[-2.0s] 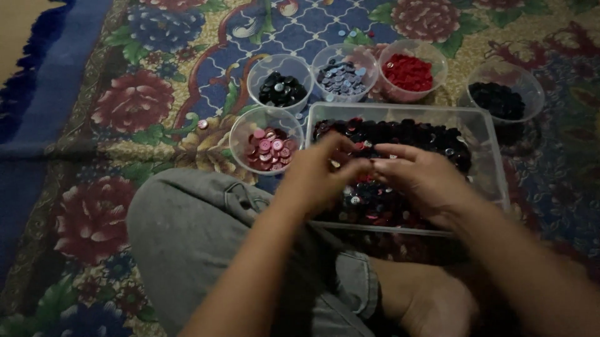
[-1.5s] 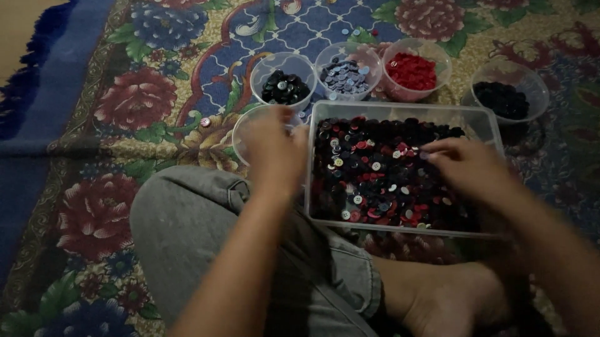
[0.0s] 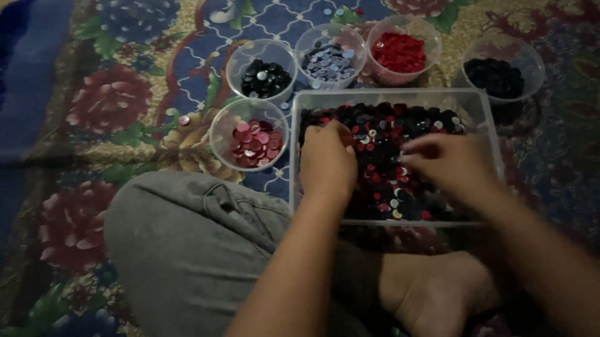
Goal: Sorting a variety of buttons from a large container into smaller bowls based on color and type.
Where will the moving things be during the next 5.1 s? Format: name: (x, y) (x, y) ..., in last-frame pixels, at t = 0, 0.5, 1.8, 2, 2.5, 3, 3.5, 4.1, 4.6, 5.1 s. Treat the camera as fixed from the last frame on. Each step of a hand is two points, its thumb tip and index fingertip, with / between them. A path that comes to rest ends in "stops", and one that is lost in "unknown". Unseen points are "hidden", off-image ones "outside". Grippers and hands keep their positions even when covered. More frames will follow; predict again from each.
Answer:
dark red button: hidden hidden (388, 140) (375, 147) hidden hidden hidden hidden hidden hidden
dark pink button: hidden hidden hidden hidden hidden hidden (427, 154) (384, 163) (259, 133) hidden
dark red button: hidden hidden hidden hidden hidden hidden hidden hidden (356, 159) (346, 134)
left hand: (344, 150)/(347, 137) (344, 147)/(342, 139) (384, 156)/(382, 145) (373, 155)/(370, 140) (295, 129)/(278, 110) (371, 135)/(368, 123) (377, 138)/(363, 131) (384, 172)/(377, 162) (276, 125)/(266, 126) (352, 145)/(346, 137)
right hand: (409, 163)/(410, 152) (391, 160)/(394, 149) (398, 148)/(388, 140) (386, 153)/(379, 140) (419, 180)/(417, 162) (431, 174)/(431, 166) (433, 165)/(433, 158) (389, 175)/(384, 165) (357, 173)/(359, 154) (351, 138)/(349, 134)

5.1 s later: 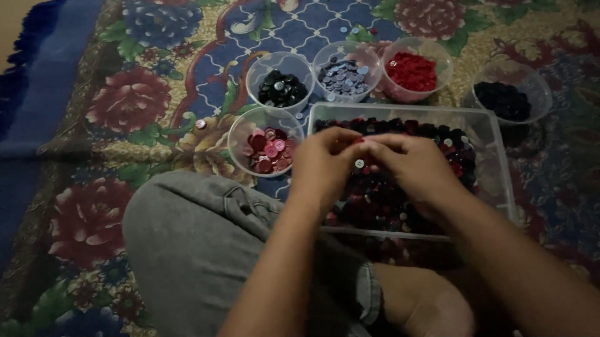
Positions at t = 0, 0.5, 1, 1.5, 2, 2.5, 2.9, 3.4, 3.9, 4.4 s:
dark red button: (359, 140) (267, 128) hidden hidden hidden hidden hidden hidden hidden hidden
maroon button: hidden hidden hidden hidden hidden hidden hidden (391, 141) (366, 158) (268, 125)
left hand: (368, 150)/(361, 142) (282, 123)/(273, 111) (366, 141)/(355, 137) (363, 149)/(358, 139) (314, 136)/(316, 126) (333, 156)/(333, 159) (340, 154)/(341, 152) (331, 160)/(331, 160) (357, 168)/(356, 162) (278, 123)/(270, 129)
right hand: (367, 143)/(364, 140) (330, 150)/(326, 138) (369, 144)/(371, 160) (375, 136)/(359, 156) (354, 180)/(352, 170) (358, 179)/(353, 163) (373, 165)/(376, 160) (391, 150)/(389, 141) (365, 169)/(372, 154) (329, 154)/(328, 118)

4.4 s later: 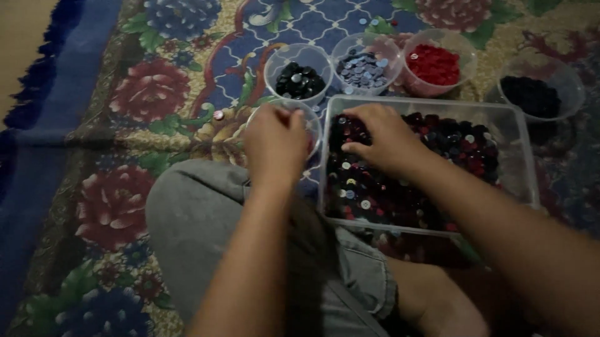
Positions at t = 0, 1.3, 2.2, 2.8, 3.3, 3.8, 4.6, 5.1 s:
left hand: (297, 117)/(288, 123) (363, 167)/(358, 154) (375, 176)/(374, 163) (386, 165)/(383, 152) (377, 117)/(378, 115) (384, 123)/(385, 120) (375, 163)/(379, 153) (351, 134)/(346, 126)
right hand: (347, 150)/(347, 113) (402, 205)/(404, 202) (471, 185)/(465, 172) (432, 161)/(436, 154) (427, 150)/(426, 138) (417, 193)/(414, 186) (341, 118)/(330, 108) (383, 174)/(369, 166)

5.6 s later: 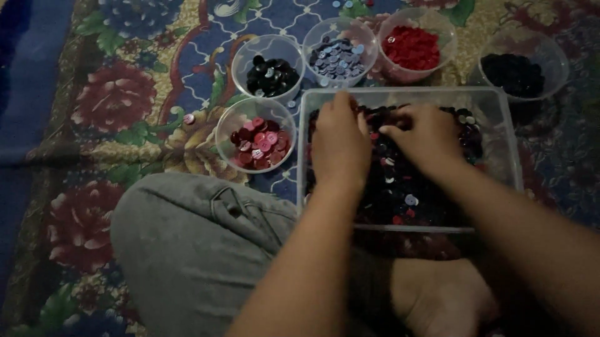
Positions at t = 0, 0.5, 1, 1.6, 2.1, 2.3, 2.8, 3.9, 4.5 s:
pink button: hidden hidden hidden (402, 140) (294, 131) hidden hidden hidden hidden
left hand: (354, 120)/(349, 110) (353, 121)/(344, 115) (364, 130)/(354, 131) (383, 145)/(374, 143) (308, 132)/(288, 130) (268, 126)/(244, 119) (383, 124)/(378, 117) (275, 122)/(270, 121) (393, 197)/(366, 164)
right hand: (386, 131)/(396, 119) (418, 140)/(414, 126) (414, 144)/(420, 132) (405, 143)/(405, 130) (407, 126)/(425, 119) (400, 121)/(410, 120) (403, 157)/(397, 149) (457, 181)/(451, 156) (392, 196)/(410, 178)

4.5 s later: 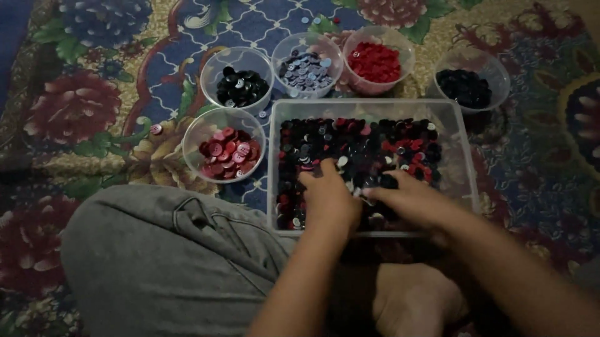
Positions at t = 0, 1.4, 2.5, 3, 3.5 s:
dark pink button: hidden hidden (356, 155) (228, 111) hidden
left hand: (358, 199)/(333, 168) (367, 121)/(350, 122) (354, 160)/(346, 160) (244, 110)/(230, 114) (366, 145)/(365, 139)
right hand: (358, 198)/(375, 180) (381, 137)/(387, 136) (378, 146)/(381, 142) (388, 157)/(389, 145) (381, 156)/(377, 145)

